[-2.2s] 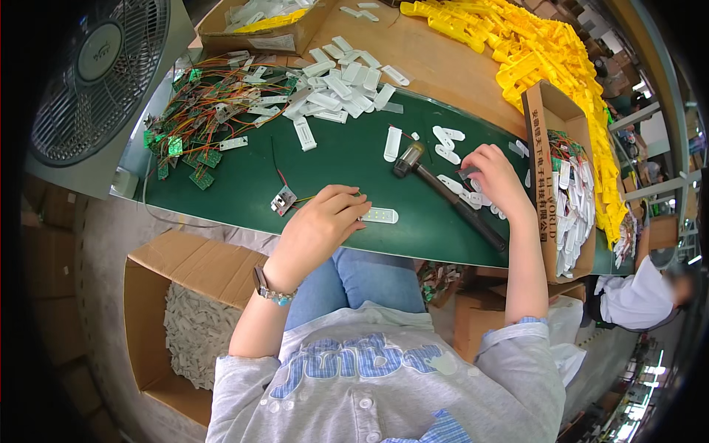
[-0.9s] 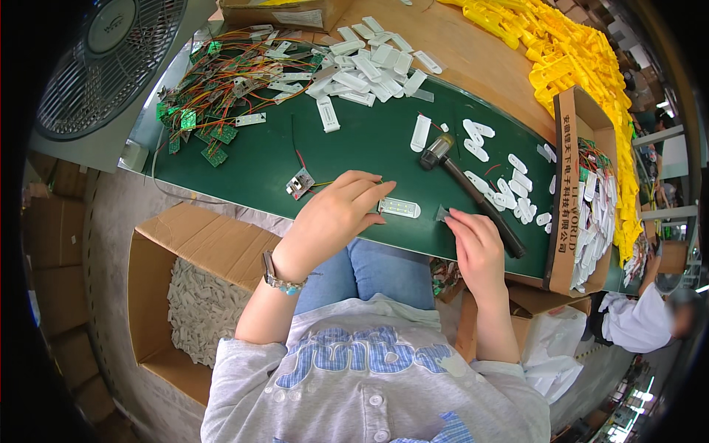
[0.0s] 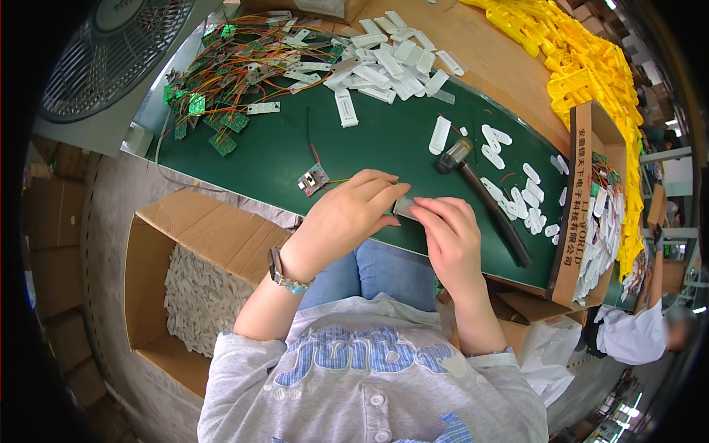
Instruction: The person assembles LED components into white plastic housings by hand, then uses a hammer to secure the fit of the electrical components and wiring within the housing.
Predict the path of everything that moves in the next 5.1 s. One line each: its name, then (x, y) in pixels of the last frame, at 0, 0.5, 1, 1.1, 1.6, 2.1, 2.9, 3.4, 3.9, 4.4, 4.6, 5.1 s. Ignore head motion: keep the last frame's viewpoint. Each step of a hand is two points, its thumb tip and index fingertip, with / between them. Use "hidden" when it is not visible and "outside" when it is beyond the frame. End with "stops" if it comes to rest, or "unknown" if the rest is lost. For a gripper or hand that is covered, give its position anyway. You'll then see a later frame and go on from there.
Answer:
soft-faced hammer with black handle: (481, 193) (481, 193) (481, 193) (483, 191) (511, 208) (502, 245) (456, 184) (426, 164) (421, 165) (476, 218) (485, 237) (490, 228)
right hand: (421, 224)/(414, 208) (417, 225)/(409, 211) (458, 226)/(462, 207) (492, 224)/(504, 210) (501, 255)/(515, 247) (497, 279)/(509, 266) (446, 232)/(459, 221) (426, 222)/(440, 211) (427, 221)/(442, 212) (462, 251)/(478, 243) (489, 278)/(501, 264) (491, 273)/(499, 258)

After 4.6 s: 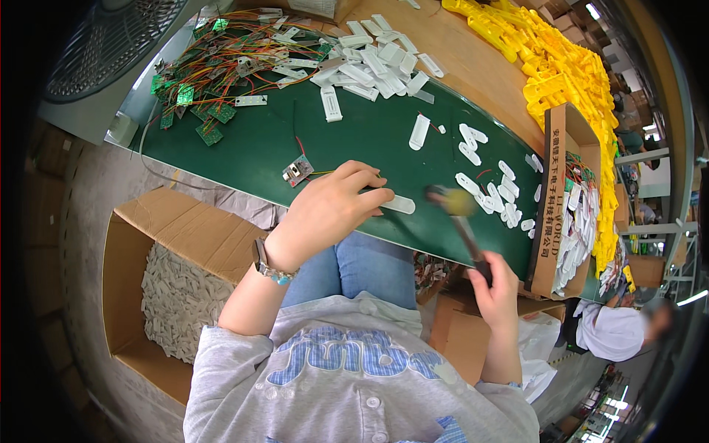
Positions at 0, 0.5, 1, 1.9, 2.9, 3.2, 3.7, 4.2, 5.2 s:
soft-faced hammer with black handle: (463, 230) (468, 222) (444, 217) (449, 191) stops
white housing with wired LED board: (397, 203) (396, 202) (395, 204) (378, 195) (636, 208) (597, 227) hidden hidden hidden
clear plastic cover: (399, 204) (399, 203) (396, 204) (384, 197) (636, 208) (597, 227) hidden hidden hidden
left hand: (377, 214)/(384, 199) (377, 213)/(382, 196) (375, 216)/(371, 177) outside (352, 176)/(365, 155) (357, 176)/(371, 156) (333, 187)/(351, 166) (337, 168)/(346, 143) (317, 92)/(318, 82)
right hand: (469, 270)/(479, 256) (470, 265)/(478, 251) (454, 259)/(460, 241) (376, 216)/(371, 195) (628, 210)/(637, 200) (591, 225)/(596, 216) (444, 164)/(438, 151) (365, 74)/(361, 71) (409, 214)/(409, 197)

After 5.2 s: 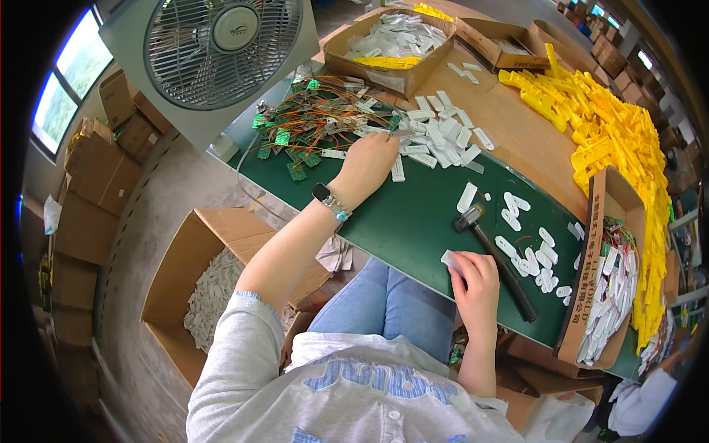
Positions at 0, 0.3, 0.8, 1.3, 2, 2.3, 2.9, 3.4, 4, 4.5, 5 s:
clear plastic cover: (403, 133) (442, 210) stops
LED strip wired to green circuit board: hidden hidden hidden (332, 35) (420, 182) (386, 222) (383, 221) (396, 235) (399, 235) (402, 236) (398, 240)
LED strip wired to green circuit board: hidden hidden hidden hidden (388, 211) (397, 180) stops
left hand: (390, 156)/(392, 148) (426, 208)/(430, 201) (387, 129)/(388, 127) (333, 19)/(339, 15) (418, 180)/(432, 175) (407, 241)/(421, 239) (417, 236)/(419, 233) (438, 254)/(438, 249) (422, 253)/(428, 247) (416, 266)/(423, 261) (427, 267)/(431, 250)

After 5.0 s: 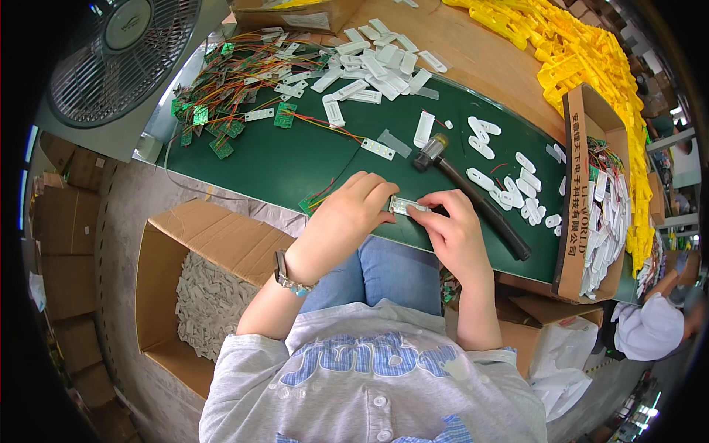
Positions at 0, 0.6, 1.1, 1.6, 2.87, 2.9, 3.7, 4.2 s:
clear plastic cover: (394, 144) (394, 144) (394, 144) (394, 144) (397, 135) (396, 134) (426, 193) (404, 208)
right hand: (424, 222)/(411, 210) (420, 223)/(409, 211) (421, 223)/(409, 212) (425, 220)/(417, 212) (405, 145)/(412, 132) (405, 144)/(411, 131) (440, 209)/(432, 194) (417, 225)/(407, 212)

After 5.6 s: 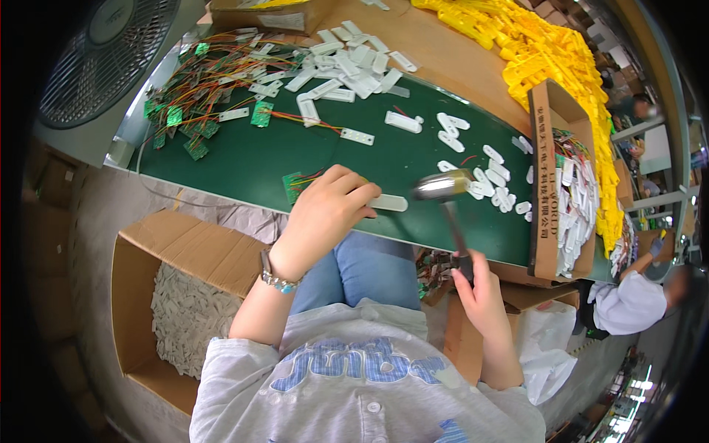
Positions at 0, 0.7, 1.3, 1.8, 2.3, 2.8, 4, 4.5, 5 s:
soft-faced hammer with black handle: (454, 224) (440, 241) (448, 229) (425, 232) (400, 230) (415, 210) (432, 184) stops
white plastic housing: (387, 203) (379, 202) (385, 202) (381, 201) (386, 200) (380, 202) (575, 150) hidden hidden
clear plastic cover: (389, 203) (385, 203) (389, 203) (382, 201) (390, 202) (384, 203) (584, 154) hidden hidden
LED strip wired to green circuit board: (332, 187) (329, 188) (332, 189) (331, 187) (330, 184) (334, 184) (557, 133) (582, 147) hidden
left hand: (371, 215)/(373, 194) (362, 214)/(364, 196) (369, 216)/(371, 197) (369, 215)/(371, 196) (360, 215)/(358, 167) (361, 215)/(363, 176) (311, 172)/(317, 158) (316, 171)/(319, 154) (325, 171)/(329, 155)
right hand: (451, 273)/(458, 248) (451, 280)/(458, 258) (451, 278)/(460, 250) (448, 274)/(455, 248) (427, 271)/(435, 243) (431, 260)/(440, 234) (567, 163)/(573, 143) (605, 156)/(604, 148) (555, 133)/(552, 126)

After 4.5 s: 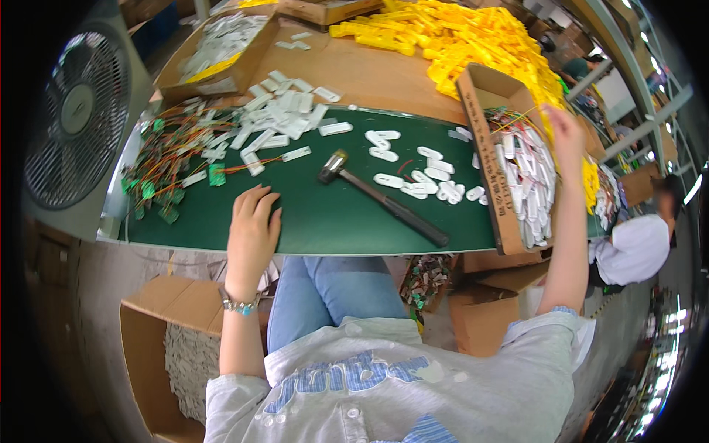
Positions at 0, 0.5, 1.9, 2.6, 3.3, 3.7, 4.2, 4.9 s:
LED strip wired to green circuit board: (257, 164) (257, 164) (276, 172) (276, 213) (283, 215) (282, 222) (280, 213) (291, 199)
white plastic housing: (336, 128) (336, 128) (329, 219) stops
left hand: (273, 212)/(271, 197) (280, 211)/(279, 196) (278, 177)/(279, 173) (304, 233)/(310, 219) (305, 238)/(308, 229) (306, 249)/(311, 236) (310, 234)/(309, 220) (318, 239)/(321, 210)
right hand: (548, 116)/(546, 108) (489, 112)/(485, 106) (351, 227)/(347, 207) (351, 230)/(332, 215) (351, 237)/(326, 224) stops

